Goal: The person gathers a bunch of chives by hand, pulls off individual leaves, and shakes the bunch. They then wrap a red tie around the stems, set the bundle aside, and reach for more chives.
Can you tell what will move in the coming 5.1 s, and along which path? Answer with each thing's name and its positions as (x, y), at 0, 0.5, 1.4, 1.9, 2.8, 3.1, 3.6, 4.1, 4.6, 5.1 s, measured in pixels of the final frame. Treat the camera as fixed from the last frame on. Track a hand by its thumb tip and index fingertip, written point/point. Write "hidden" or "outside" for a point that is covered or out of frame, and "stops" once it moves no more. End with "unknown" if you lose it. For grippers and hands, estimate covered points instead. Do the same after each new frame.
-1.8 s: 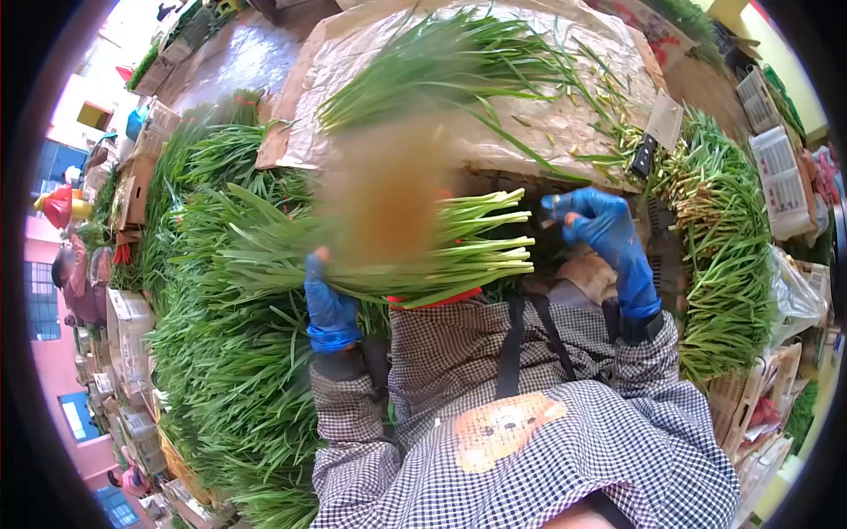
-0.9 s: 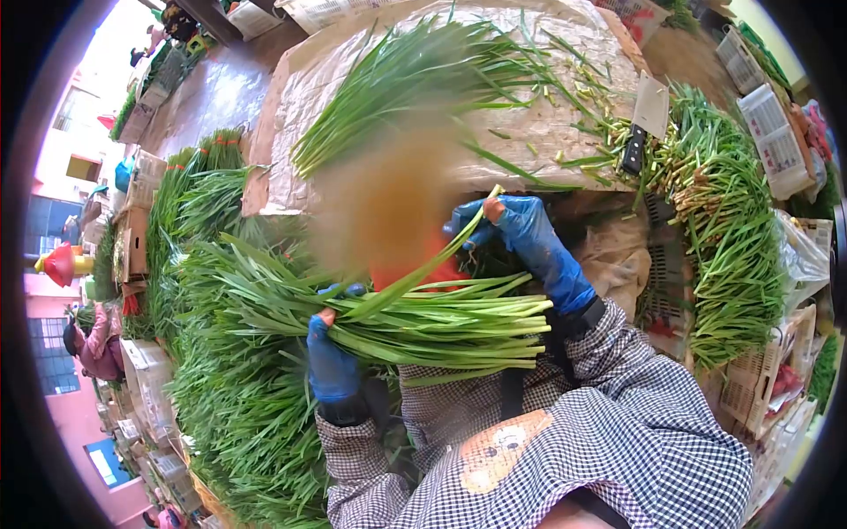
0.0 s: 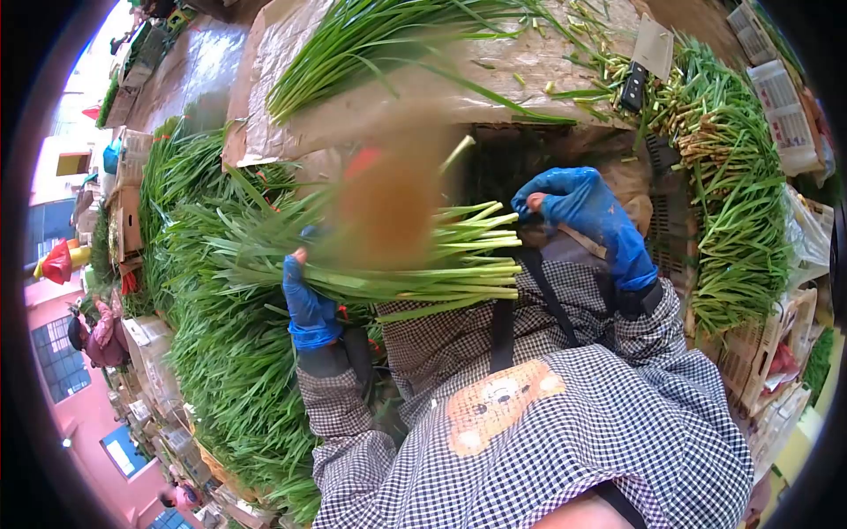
bunch of green chives: (364, 258) (355, 260) (354, 253) (351, 243) (362, 234) (369, 225) (365, 229) (365, 233) (366, 230) (364, 244)
left hand: (296, 253)/(311, 228) (298, 248)/(314, 226) (292, 259)/(306, 245) (294, 257)/(309, 244) (306, 257)/(323, 238) (318, 250)/(327, 234) (309, 249)/(322, 233) (304, 251)/(318, 236) (318, 252)/(324, 237) (324, 249)/(328, 233)
right hand: (533, 199)/(527, 194) (475, 223)/(462, 205) (567, 188)/(567, 184) (491, 219)/(482, 207) (548, 253)/(549, 246) (538, 200)/(535, 174) (460, 195)/(455, 186) (492, 180)/(493, 176) (482, 220)/(483, 200) (470, 190)/(463, 187)

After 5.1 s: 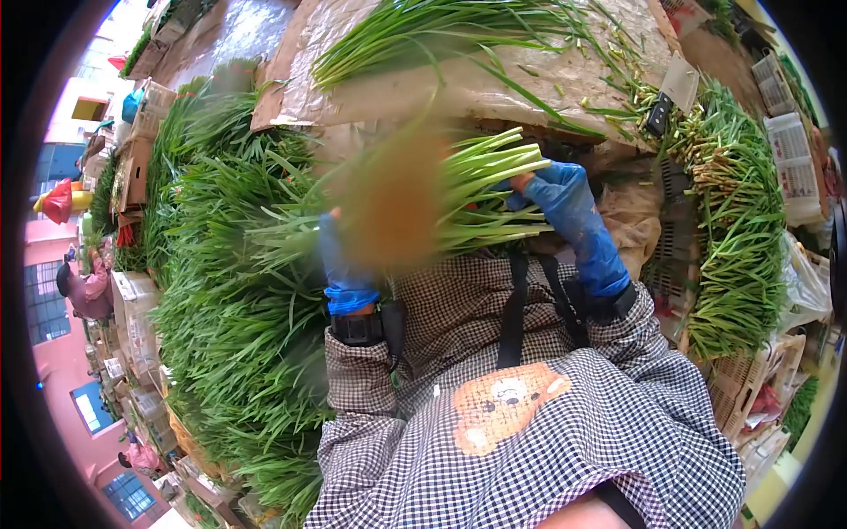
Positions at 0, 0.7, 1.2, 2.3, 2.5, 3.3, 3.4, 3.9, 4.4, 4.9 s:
bunch of green chives: (397, 212) (399, 209) (403, 207) (401, 206) (399, 204) (401, 184) (402, 183) (397, 197) (399, 202) (403, 210)
left hand: (351, 214)/(355, 202) (345, 214)/(351, 202) (338, 210)/(357, 199) (344, 208)/(367, 197) (343, 213)/(354, 203) (329, 212)/(351, 196) (330, 212)/(350, 196) (344, 219)/(349, 201) (319, 221)/(339, 203) (309, 226)/(329, 209)
right hand: (516, 172)/(507, 171) (569, 200)/(573, 199) (515, 202)/(516, 177) (450, 210)/(446, 193) (459, 214)/(452, 200) (523, 255)/(535, 259) (563, 215)/(564, 217) (566, 160)/(553, 141) (615, 149)/(610, 153) (510, 208)/(502, 202)

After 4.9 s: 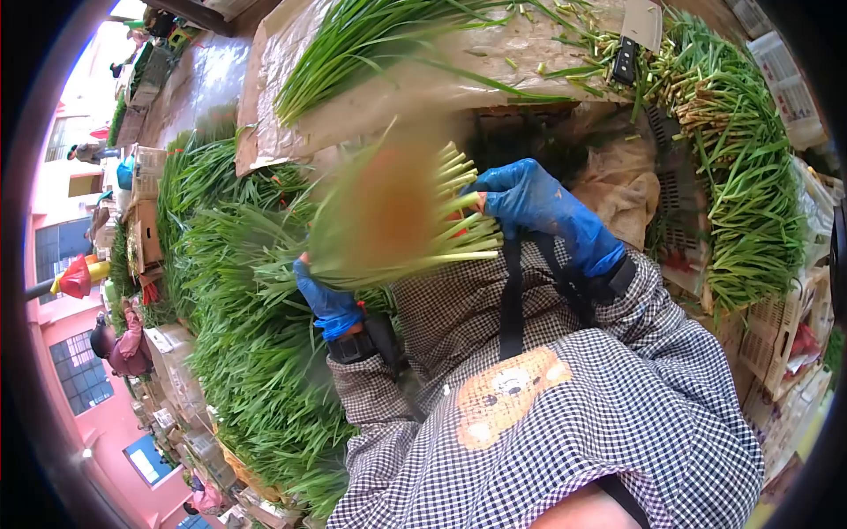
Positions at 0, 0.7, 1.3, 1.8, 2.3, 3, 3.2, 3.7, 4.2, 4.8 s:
bunch of green chives: (377, 225) (374, 221) (367, 216) (352, 240) (336, 257) (342, 258) (359, 252) stops
left hand: (302, 257)/(317, 237) (314, 254)/(323, 237) (305, 251)/(322, 232) (288, 256)/(303, 227) (329, 250)/(323, 221) (276, 262)/(304, 239) (290, 253)/(311, 236) (295, 242)/(312, 232) (281, 245)/(299, 254) (281, 250)/(301, 242)
right hand: (471, 202)/(467, 196) (577, 151)/(564, 143) (518, 188)/(505, 163) (544, 223)/(550, 218) (428, 258)/(416, 219) (480, 177)/(469, 182) (578, 146)/(564, 151) (572, 193)/(568, 174) (543, 256)/(537, 228) (573, 209)/(569, 195)

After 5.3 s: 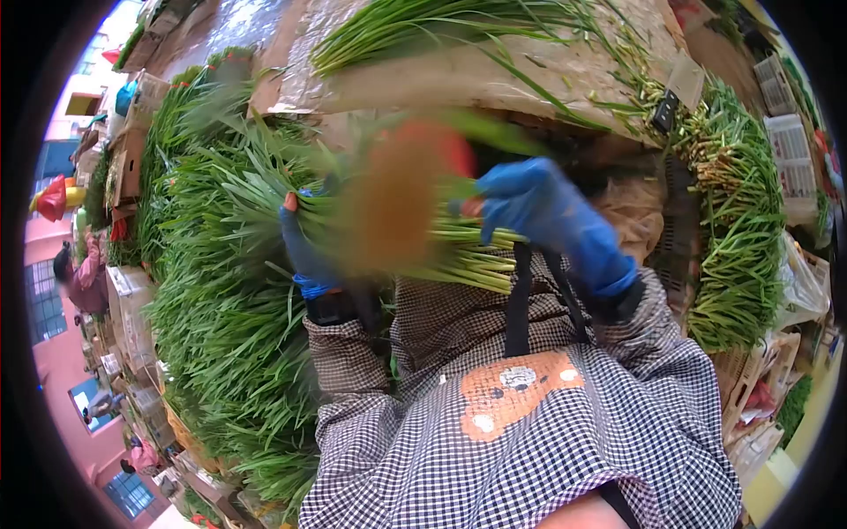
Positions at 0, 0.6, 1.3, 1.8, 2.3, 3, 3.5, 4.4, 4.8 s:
bunch of green chives: (364, 222) (350, 216) (369, 232) (372, 231) (363, 168) (598, 79) (561, 93) (579, 102) (572, 102)
left hand: (289, 198)/(322, 174) (287, 212)/(312, 185) (301, 196)/(310, 190) (303, 196)/(313, 191) (347, 134)/(365, 127) (540, 62)/(533, 24) (568, 185)/(568, 181) (575, 190)/(578, 180) (584, 193)/(589, 186)
right hand: (491, 207)/(478, 192) (457, 216)/(463, 222) (493, 194)/(491, 188) (574, 146)/(564, 155) (433, 189)/(429, 138) (593, 122)/(561, 110) (589, 104)/(580, 115) (586, 162)/(578, 152) (595, 161)/(592, 151)

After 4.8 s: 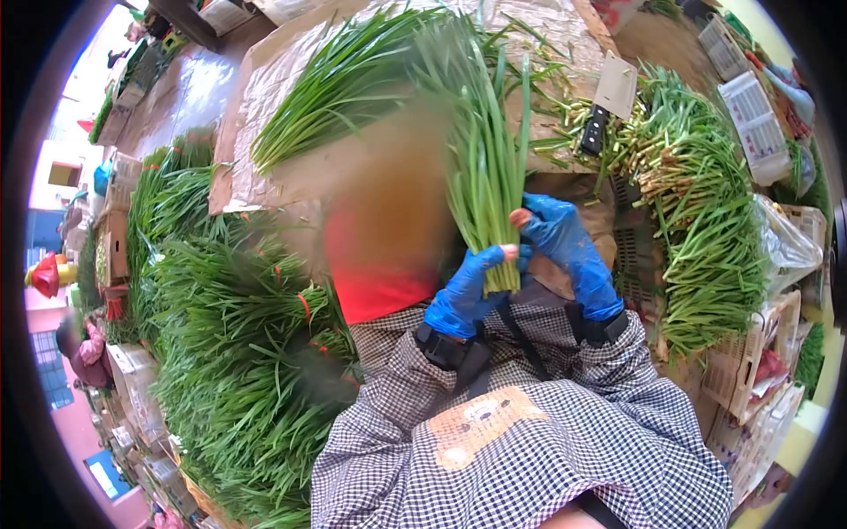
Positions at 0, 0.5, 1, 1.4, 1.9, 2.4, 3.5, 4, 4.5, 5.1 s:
bunch of green chives: (483, 159) (468, 148) (479, 160) (485, 160) (487, 148) (489, 159) (504, 165) (505, 164) (492, 149) (482, 147)
left hand: (507, 251)/(517, 237) (457, 236)/(503, 225) (489, 246)/(492, 232) (506, 245)/(514, 230) (511, 249)/(507, 231) (495, 250)/(510, 231) (486, 242)/(509, 232) (488, 239)/(511, 227) (483, 218)/(514, 208) (503, 225)/(506, 214)
right hand: (515, 215)/(515, 201) (500, 220)/(495, 215) (501, 237)/(502, 232) (510, 265)/(511, 263) (499, 233)/(514, 230) (512, 232)/(509, 237) (531, 229)/(534, 240) (537, 198)/(533, 197) (576, 201)/(563, 203) (488, 213)/(504, 205)

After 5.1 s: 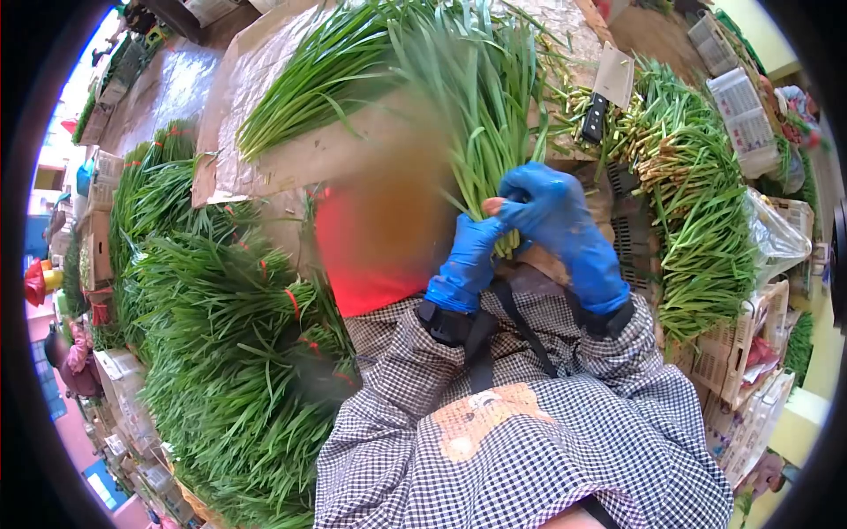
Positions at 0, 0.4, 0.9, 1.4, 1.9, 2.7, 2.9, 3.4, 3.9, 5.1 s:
bunch of green chives: (490, 132) (476, 129) (481, 126) (489, 136) (492, 126) (492, 124) (491, 118) (478, 127) (475, 138) (450, 113)
left hand: (509, 212)/(510, 202) (480, 206)/(502, 202) (495, 205)/(506, 199) (453, 198)/(495, 187) (463, 201)/(503, 191) (487, 211)/(502, 199) (480, 208)/(501, 200) (459, 200)/(489, 195) (451, 196)/(493, 189) (446, 200)/(484, 187)
right hand: (499, 199)/(513, 191) (501, 189)/(503, 190) (550, 218)/(559, 224) (530, 209)/(529, 198) (541, 203)/(535, 200) (558, 181)/(547, 182) (538, 175)/(537, 152) (492, 237)/(483, 207) (500, 200)/(495, 181) (435, 177)/(458, 180)

